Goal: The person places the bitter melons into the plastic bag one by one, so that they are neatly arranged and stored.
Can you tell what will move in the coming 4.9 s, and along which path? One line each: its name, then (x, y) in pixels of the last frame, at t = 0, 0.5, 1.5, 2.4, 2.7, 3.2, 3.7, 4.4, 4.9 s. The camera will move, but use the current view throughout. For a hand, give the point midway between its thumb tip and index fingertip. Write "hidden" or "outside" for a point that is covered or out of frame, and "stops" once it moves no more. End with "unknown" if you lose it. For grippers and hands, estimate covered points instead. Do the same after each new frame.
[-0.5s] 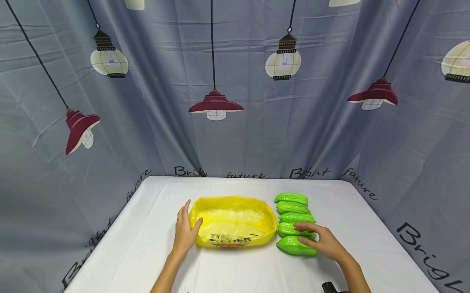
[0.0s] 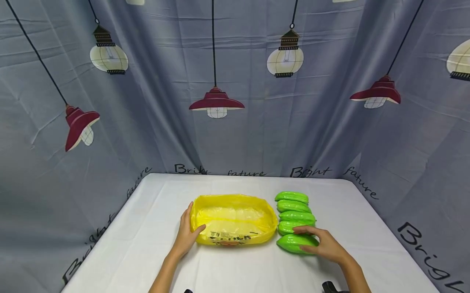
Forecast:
green bitter melon: (298, 243) (298, 245) (299, 250) (298, 251) (299, 254) (297, 241) (285, 208) (243, 194) (220, 205)
right hand: (302, 240) (300, 246) (301, 249) (300, 249) (302, 251) (302, 239) (291, 208) (246, 194) (223, 204)

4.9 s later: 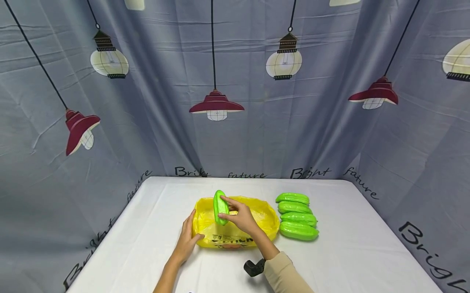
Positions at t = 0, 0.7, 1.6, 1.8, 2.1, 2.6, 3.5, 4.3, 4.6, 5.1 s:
green bitter melon: (221, 208) (210, 221) (205, 223) stops
right hand: (224, 206) (212, 219) (208, 221) (208, 220) (208, 220) (213, 220) (291, 202) (300, 224) (299, 230) (301, 237)

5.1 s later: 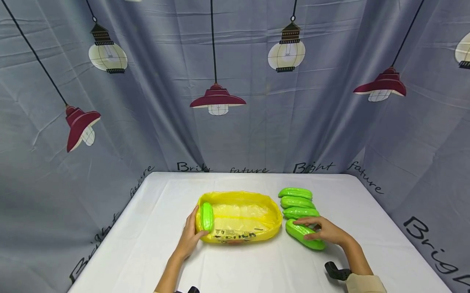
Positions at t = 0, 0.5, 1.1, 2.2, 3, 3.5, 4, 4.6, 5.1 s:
green bitter melon: (305, 234) (305, 236) (305, 237) (294, 218) (267, 196) (246, 202) (228, 212) (223, 217) (222, 218)
right hand: (304, 232) (307, 232) (308, 232) (303, 214) (274, 190) (253, 198) (232, 206) (227, 212) (225, 213)

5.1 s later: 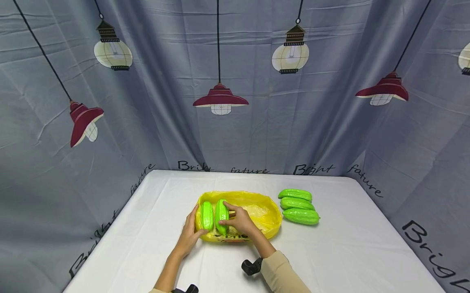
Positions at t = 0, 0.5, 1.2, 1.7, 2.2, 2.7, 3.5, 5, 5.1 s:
right hand: (225, 213) (223, 214) (222, 214) (223, 214) (229, 212) (245, 202) (296, 190) (303, 212) (304, 213)

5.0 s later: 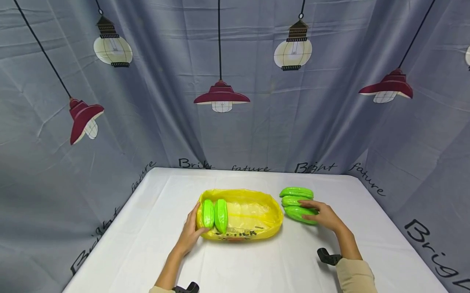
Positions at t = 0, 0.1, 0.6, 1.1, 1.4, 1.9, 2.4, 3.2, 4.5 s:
green bitter melon: (301, 214) (301, 215) (300, 217) (300, 219) (299, 219) (299, 220) (300, 221) (297, 191) (249, 198)
right hand: (305, 210) (305, 211) (305, 217) (305, 218) (304, 219) (304, 219) (306, 219) (304, 194) (253, 201)

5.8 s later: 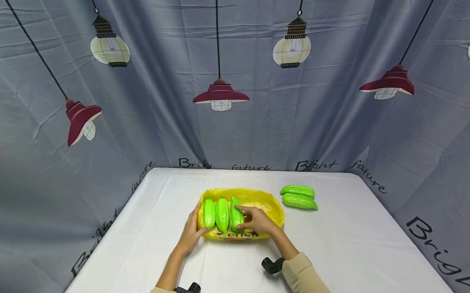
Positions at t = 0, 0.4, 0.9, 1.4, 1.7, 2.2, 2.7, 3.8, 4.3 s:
right hand: (239, 217) (239, 218) (239, 218) (240, 219) (243, 219) (256, 212) (282, 190) (300, 196) (299, 199)

